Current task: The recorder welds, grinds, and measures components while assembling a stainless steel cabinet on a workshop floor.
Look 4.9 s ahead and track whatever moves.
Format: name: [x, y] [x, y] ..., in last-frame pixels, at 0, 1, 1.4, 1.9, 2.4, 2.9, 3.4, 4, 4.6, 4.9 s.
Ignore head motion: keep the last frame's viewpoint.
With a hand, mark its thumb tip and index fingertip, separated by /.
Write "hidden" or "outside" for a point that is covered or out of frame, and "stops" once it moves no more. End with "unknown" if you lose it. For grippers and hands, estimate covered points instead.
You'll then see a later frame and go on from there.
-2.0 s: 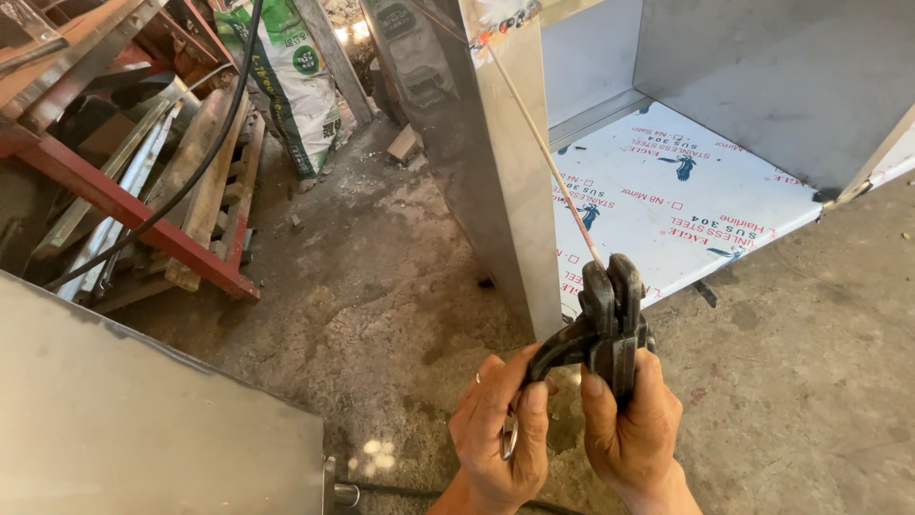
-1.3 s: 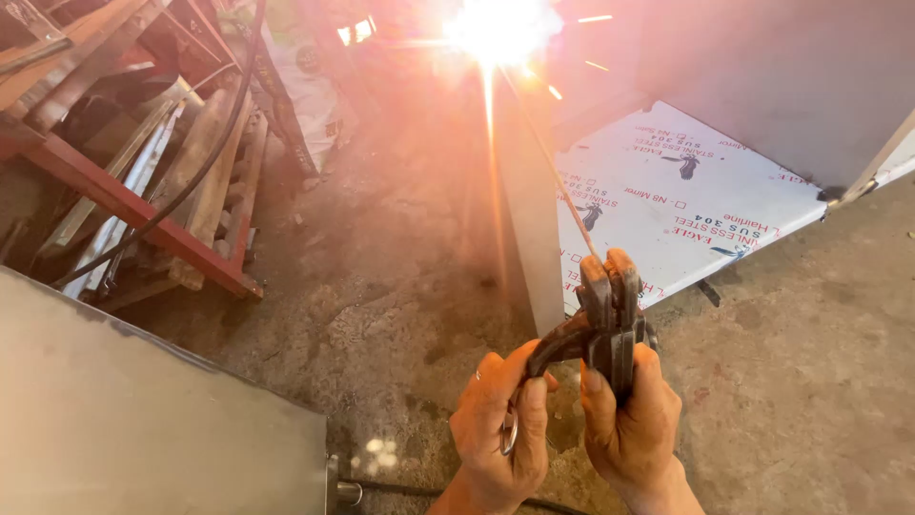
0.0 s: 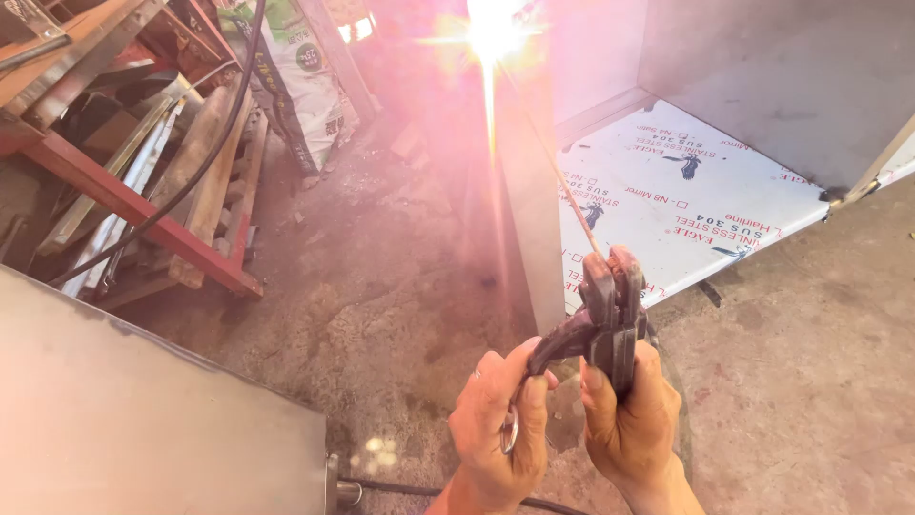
black electrode holder with welding rod and cable: [610, 323] [608, 322] [607, 321] [607, 324] [607, 320] [610, 323] [606, 321] [645, 357] [733, 353] [839, 327]
small metal tool with ring handle: [510, 429] [507, 430] [508, 429] [508, 433] [507, 428] [508, 432] [504, 428] [520, 453] [542, 428] [567, 417]
left hand: [537, 376]/[529, 342] [538, 378]/[526, 342] [537, 375]/[524, 340] [536, 380]/[526, 343] [537, 375]/[525, 339] [536, 375]/[526, 340] [530, 373]/[524, 336] [557, 392]/[542, 353] [559, 383]/[559, 352] [578, 370]/[591, 342]
right hand: [592, 366]/[601, 356] [589, 363]/[598, 355] [589, 362]/[598, 355] [590, 363]/[599, 356] [590, 362]/[597, 353] [590, 364]/[598, 357] [591, 363]/[609, 347] [609, 396]/[615, 357] [673, 406]/[676, 347] [763, 371]/[753, 324]

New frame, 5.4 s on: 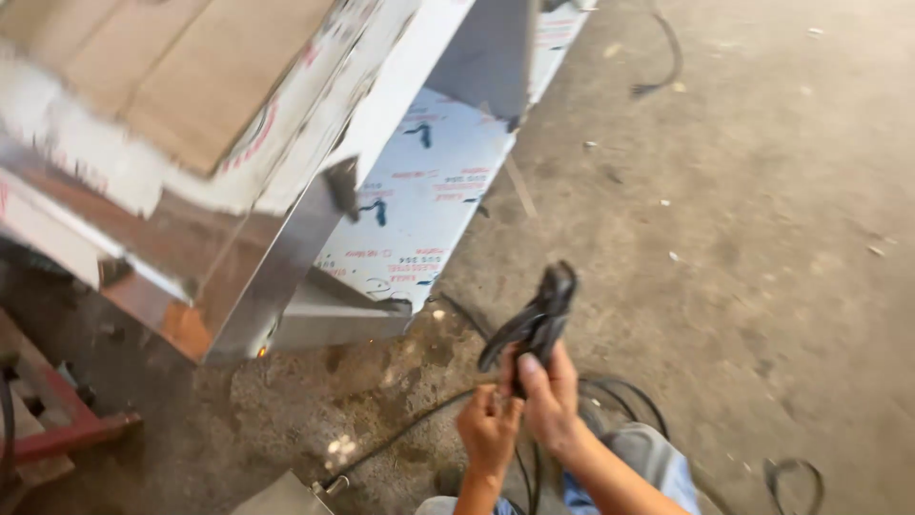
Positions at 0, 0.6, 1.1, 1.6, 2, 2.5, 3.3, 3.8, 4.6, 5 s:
black electrode holder with welding rod and cable: [540, 322] outside outside outside outside outside outside outside outside outside
small metal tool with ring handle: [442, 391] [468, 349] [572, 219] [632, 33] outside outside outside outside outside outside
left hand: [515, 393]/[499, 380] [483, 353]/[468, 359] [590, 226]/[578, 238] [659, 37]/[649, 53] outside outside outside outside outside outside
right hand: [532, 359]/[521, 345] outside outside outside outside outside outside outside outside outside

